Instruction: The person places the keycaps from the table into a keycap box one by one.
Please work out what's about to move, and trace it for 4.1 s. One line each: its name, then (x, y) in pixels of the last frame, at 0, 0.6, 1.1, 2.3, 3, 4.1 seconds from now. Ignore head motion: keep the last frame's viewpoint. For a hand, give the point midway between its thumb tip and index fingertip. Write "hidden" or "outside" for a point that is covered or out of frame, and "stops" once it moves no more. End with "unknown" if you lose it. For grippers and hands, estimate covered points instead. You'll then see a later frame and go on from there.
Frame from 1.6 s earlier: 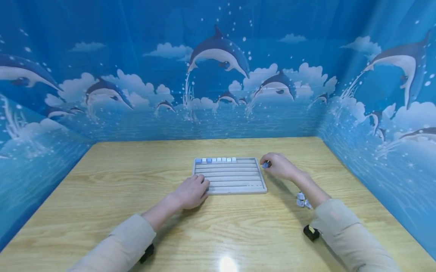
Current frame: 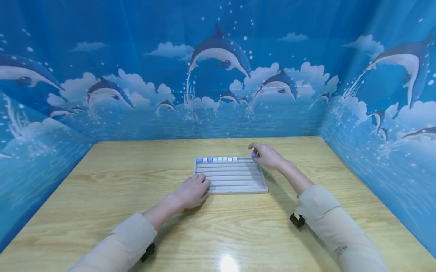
blue keycap: (254, 155) (252, 152) (252, 151) (245, 156) (243, 158) (243, 159)
right hand: (250, 154) (245, 154) (248, 152) (244, 157) (241, 159) (242, 160)

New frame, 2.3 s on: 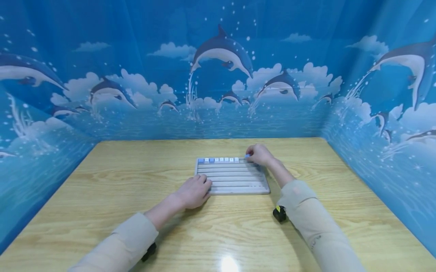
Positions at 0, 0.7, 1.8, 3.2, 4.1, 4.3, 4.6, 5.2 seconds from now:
right hand: (246, 158) (243, 160) (243, 160) (242, 161) (241, 160) (243, 161) (247, 160) (256, 164)

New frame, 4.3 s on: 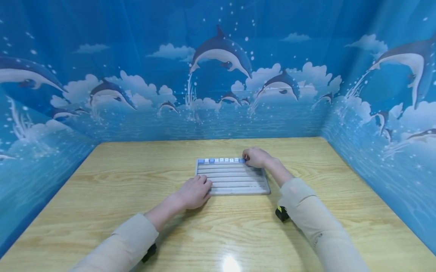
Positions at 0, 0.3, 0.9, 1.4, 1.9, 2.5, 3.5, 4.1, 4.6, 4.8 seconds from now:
white keycap: hidden hidden hidden hidden hidden hidden (295, 190) (295, 189) (289, 179) (286, 175)
right hand: (243, 161) (247, 161) (256, 164) (273, 174) (292, 191) (298, 196) (290, 188) (289, 186) (287, 181) (283, 178)

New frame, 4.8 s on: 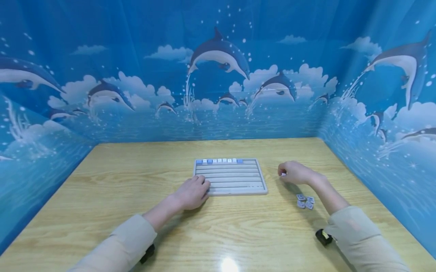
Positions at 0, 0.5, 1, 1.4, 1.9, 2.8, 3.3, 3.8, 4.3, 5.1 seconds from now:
white keycap: (283, 175) (276, 170) (271, 167) (267, 165) (262, 163) (251, 157) (247, 159) stops
right hand: (281, 178) (273, 172) (269, 169) (266, 166) (260, 165) (249, 157) (245, 160) stops

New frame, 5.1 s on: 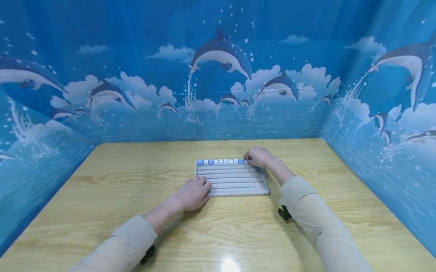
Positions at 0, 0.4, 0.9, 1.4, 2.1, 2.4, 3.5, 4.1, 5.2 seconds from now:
white keycap: (303, 199) (303, 199) (303, 199) (303, 199) (303, 199) (303, 199) (302, 200) (294, 186) (281, 170)
right hand: (245, 161) (245, 162) (245, 161) (252, 160) (273, 169) (290, 188) (301, 202) (294, 188) (279, 169)

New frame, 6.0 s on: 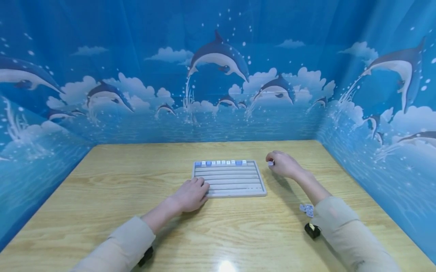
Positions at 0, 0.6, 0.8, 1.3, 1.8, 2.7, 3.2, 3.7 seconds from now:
white keycap: (270, 163) (258, 161) (255, 161) (250, 161) stops
right hand: (268, 163) (257, 163) (254, 162) (249, 161) stops

